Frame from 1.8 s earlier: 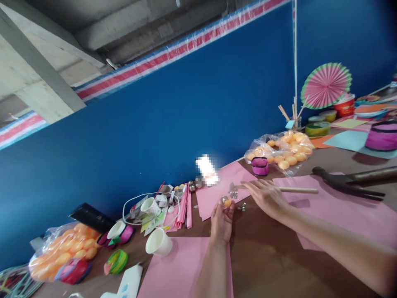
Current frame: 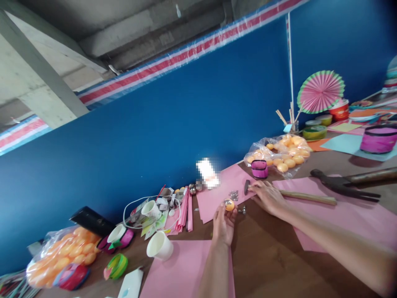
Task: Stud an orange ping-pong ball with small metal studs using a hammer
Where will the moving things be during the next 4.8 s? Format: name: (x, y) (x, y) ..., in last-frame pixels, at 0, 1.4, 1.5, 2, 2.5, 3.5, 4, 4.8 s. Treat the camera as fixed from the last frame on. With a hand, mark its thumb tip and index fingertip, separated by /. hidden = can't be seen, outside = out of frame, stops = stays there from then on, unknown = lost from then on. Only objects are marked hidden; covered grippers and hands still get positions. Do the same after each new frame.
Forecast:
left hand: (224, 203)/(228, 203) (224, 203)/(228, 203) (224, 203)/(228, 203) (224, 203)/(228, 203) (224, 203)/(228, 203) (225, 203)/(228, 201) (225, 203)/(226, 198) (232, 205)/(229, 198)
right hand: (254, 195)/(249, 191) (253, 194)/(252, 199) (252, 194)/(252, 199) (251, 194)/(253, 202) (251, 196)/(254, 203) (246, 203)/(247, 207) (246, 204)/(246, 208) (242, 200)/(242, 203)

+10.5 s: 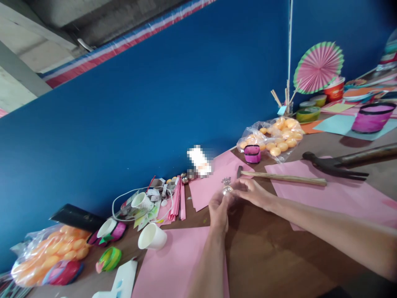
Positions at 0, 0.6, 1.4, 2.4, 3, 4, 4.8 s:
orange ping-pong ball with studs: (227, 191) (227, 191) (215, 192) (220, 193) stops
small hammer with light wooden handle: (278, 177) (278, 177) (276, 178) (264, 185) stops
left hand: (229, 193)/(227, 185) (226, 191)/(226, 185) (209, 191)/(210, 185) (214, 190)/(216, 188) (218, 191)/(217, 185) (213, 191)/(218, 191) (214, 191)/(219, 191)
right hand: (231, 193)/(231, 189) (232, 192)/(231, 189) (249, 174)/(244, 173) (241, 184)/(230, 179) stops

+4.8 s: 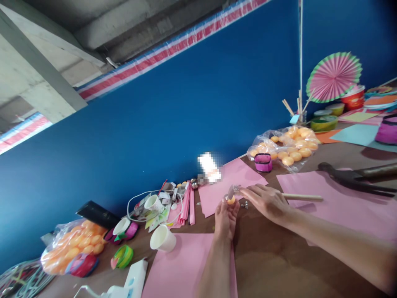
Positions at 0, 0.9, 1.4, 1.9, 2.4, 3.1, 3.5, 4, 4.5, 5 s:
small hammer with light wooden handle: (275, 195) (275, 194) (275, 195) (275, 194) (275, 195) (292, 183) (293, 188) stops
right hand: (250, 194)/(239, 187) (250, 192)/(240, 187) (250, 194)/(240, 189) (251, 193)/(240, 187) (250, 193)/(239, 186) (261, 179)/(256, 177) (256, 185)/(251, 184) (249, 201)/(247, 204) (247, 197)/(247, 199) (243, 195)/(244, 200)

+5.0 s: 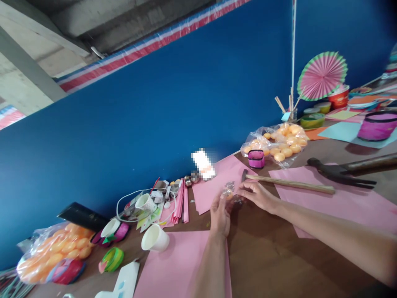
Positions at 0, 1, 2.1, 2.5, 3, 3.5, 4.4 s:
left hand: (225, 195)/(224, 188) (232, 196)/(229, 188) stops

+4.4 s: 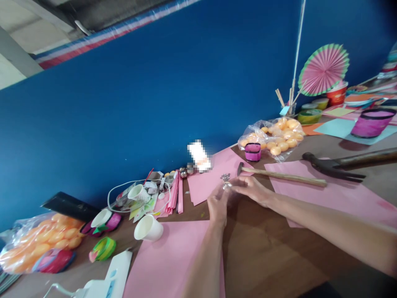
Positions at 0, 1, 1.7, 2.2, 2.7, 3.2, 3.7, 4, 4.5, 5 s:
orange ping-pong ball with studs: (227, 186) (226, 187) (227, 186) (226, 187) (219, 186) stops
small hammer with light wooden handle: (279, 175) (279, 175) (279, 175) (279, 175) (280, 176) (277, 170) (258, 180) stops
left hand: (229, 188)/(225, 180) (228, 188)/(225, 179) (226, 187)/(226, 179) (228, 188)/(225, 180) (216, 186)/(216, 182) (212, 186)/(211, 184) (214, 186)/(211, 182) stops
right hand: (231, 189)/(228, 184) (231, 186)/(228, 184) (233, 187)/(228, 181) (233, 187)/(228, 182) (245, 176)/(240, 171) (255, 169)/(251, 169) (238, 182)/(228, 176) (240, 181)/(228, 174) stops

